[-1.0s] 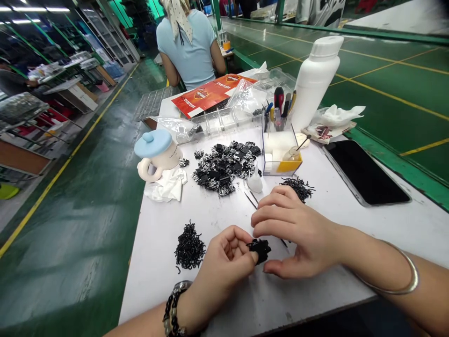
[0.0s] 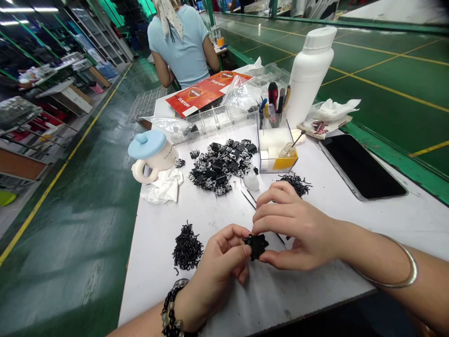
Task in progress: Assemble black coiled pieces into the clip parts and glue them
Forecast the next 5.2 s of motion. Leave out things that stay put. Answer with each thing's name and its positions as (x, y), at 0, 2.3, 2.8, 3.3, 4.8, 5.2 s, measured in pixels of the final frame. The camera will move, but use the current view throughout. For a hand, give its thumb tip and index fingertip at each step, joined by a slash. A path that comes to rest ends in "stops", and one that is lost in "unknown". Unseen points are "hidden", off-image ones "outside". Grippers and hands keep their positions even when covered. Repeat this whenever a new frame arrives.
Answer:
black and white clip part: (180, 163) hidden hidden hidden (264, 249) (262, 251)
small translucent glue bottle: (251, 181) (251, 181) (251, 181) (251, 181) (289, 172) (275, 181)
left hand: (254, 246)/(250, 240) (195, 159)/(191, 161) (190, 153)/(192, 162) unknown

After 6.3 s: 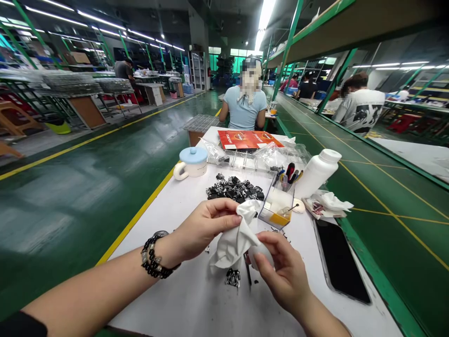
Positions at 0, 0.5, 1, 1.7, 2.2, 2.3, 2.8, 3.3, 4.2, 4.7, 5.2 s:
small translucent glue bottle: (259, 254) (257, 253) (261, 257) (260, 253) (259, 250) (260, 248) (259, 245) (269, 241) (257, 246) (255, 241) (260, 237)
white wiping cloth: (236, 239) (223, 212) (240, 244) (242, 241) (239, 231) (239, 231) (237, 225) (241, 227) (247, 231) (239, 224) (220, 199)
left hand: (245, 220)/(245, 217) (226, 196)/(225, 189) (245, 221)/(246, 213) (245, 220)/(247, 217) (240, 210)/(240, 208) (239, 209)/(240, 206) (240, 209)/(238, 202) unknown
right hand: (257, 256)/(255, 243) (258, 261)/(256, 245) (257, 256)/(255, 242) (255, 255)/(253, 242) (258, 252)/(256, 236) (259, 252)/(257, 234) (258, 254)/(257, 232) (277, 243)/(268, 230) (264, 240)/(251, 235) (265, 240)/(252, 230) (270, 234)/(259, 226)

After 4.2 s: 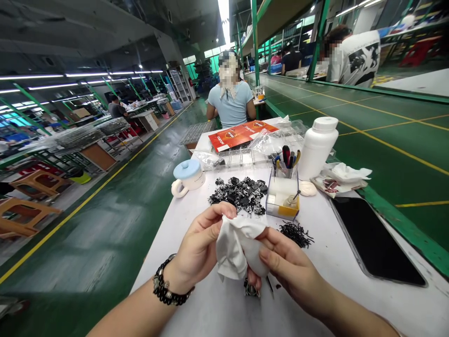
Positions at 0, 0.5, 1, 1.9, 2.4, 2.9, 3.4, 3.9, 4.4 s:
small translucent glue bottle: (255, 256) (251, 251) (258, 244) (255, 264) (255, 263) hidden hidden hidden (260, 225)
white wiping cloth: (235, 244) (223, 239) (199, 215) (238, 244) (239, 245) (248, 248) (252, 274) (167, 185) (183, 198)
left hand: (230, 222)/(230, 220) (218, 216)/(213, 213) (193, 196)/(192, 187) (243, 223)/(242, 220) (244, 224)/(245, 223) (249, 228)/(249, 227) (239, 250)/(245, 254) (153, 178)/(146, 172) (188, 205)/(190, 195)
right hand: (261, 248)/(248, 243) (260, 248)/(246, 239) (266, 238)/(255, 231) (246, 252)/(241, 257) (249, 245)/(244, 268) (248, 266)/(248, 256) (255, 313)/(250, 287) unknown

